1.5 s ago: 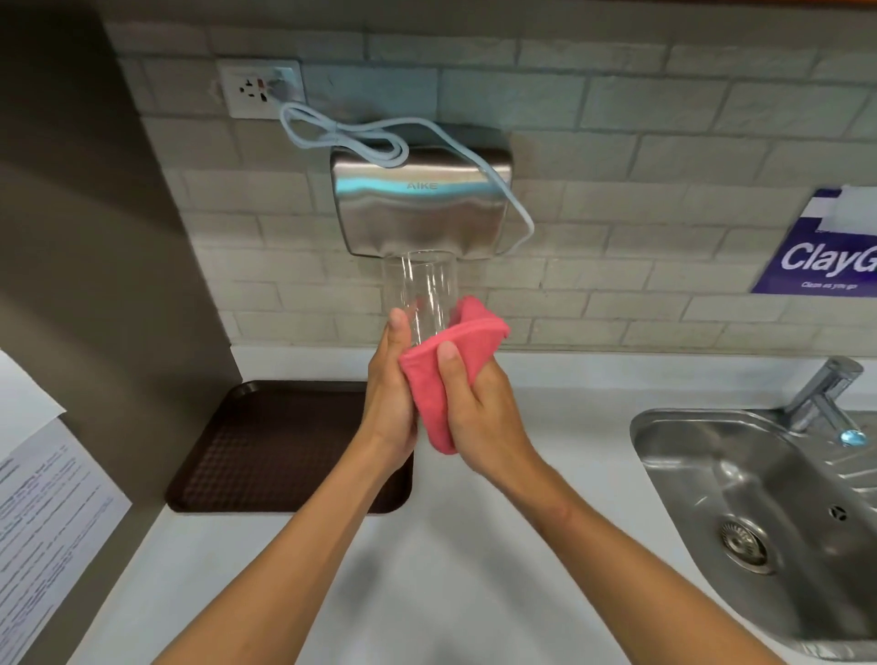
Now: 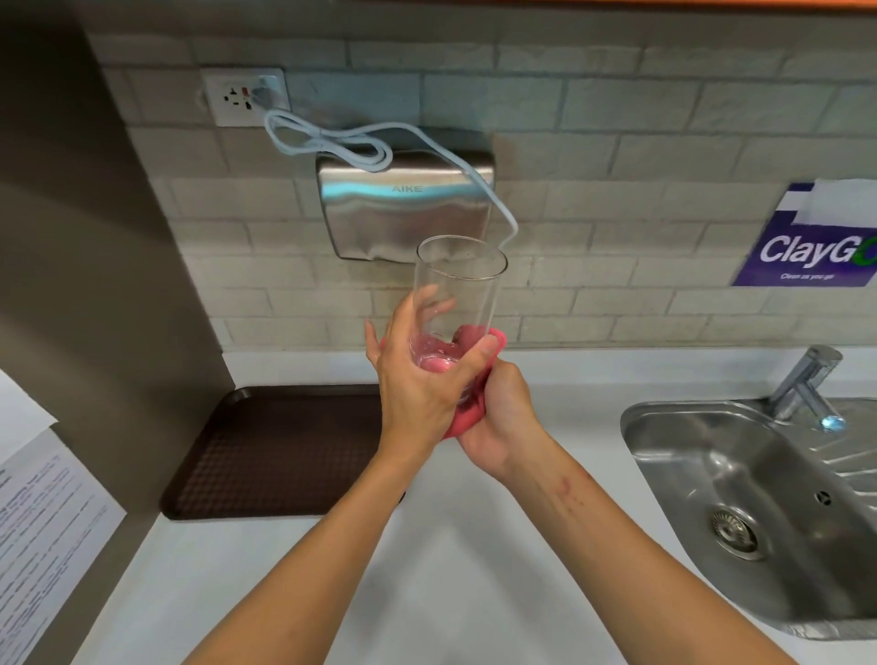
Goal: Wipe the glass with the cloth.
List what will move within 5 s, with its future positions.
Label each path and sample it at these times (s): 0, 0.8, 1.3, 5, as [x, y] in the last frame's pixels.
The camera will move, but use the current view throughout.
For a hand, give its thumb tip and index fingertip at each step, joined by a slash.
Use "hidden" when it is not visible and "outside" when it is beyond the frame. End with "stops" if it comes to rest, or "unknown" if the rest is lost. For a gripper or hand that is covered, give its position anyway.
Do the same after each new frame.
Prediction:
clear drinking glass: [454, 308] [413, 294] [420, 314] hidden
pink cloth: [473, 384] [448, 350] [438, 307] hidden
left hand: [496, 335]/[449, 288] [357, 290]/[412, 290] [388, 291]/[428, 299] unknown
right hand: [464, 344]/[436, 345] [450, 368]/[433, 332] [442, 325]/[446, 266] unknown

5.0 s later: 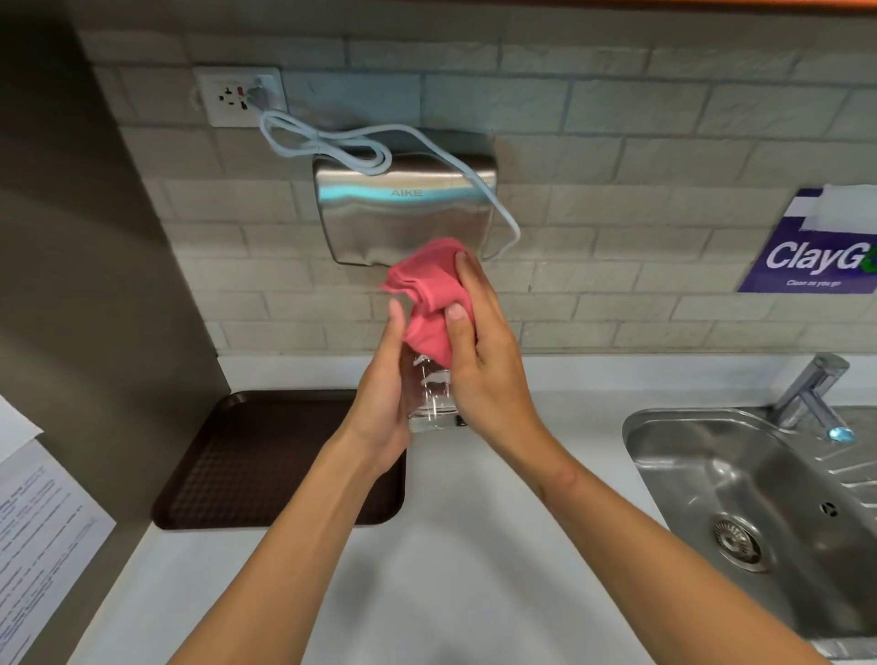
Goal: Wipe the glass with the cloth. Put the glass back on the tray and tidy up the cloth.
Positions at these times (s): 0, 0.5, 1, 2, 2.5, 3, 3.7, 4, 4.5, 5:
clear drinking glass: hidden hidden [405, 316] [367, 463] stops
pink cloth: hidden hidden [447, 405] [516, 446] [507, 443] [484, 421] [468, 437] [464, 506] [457, 499] [458, 498]

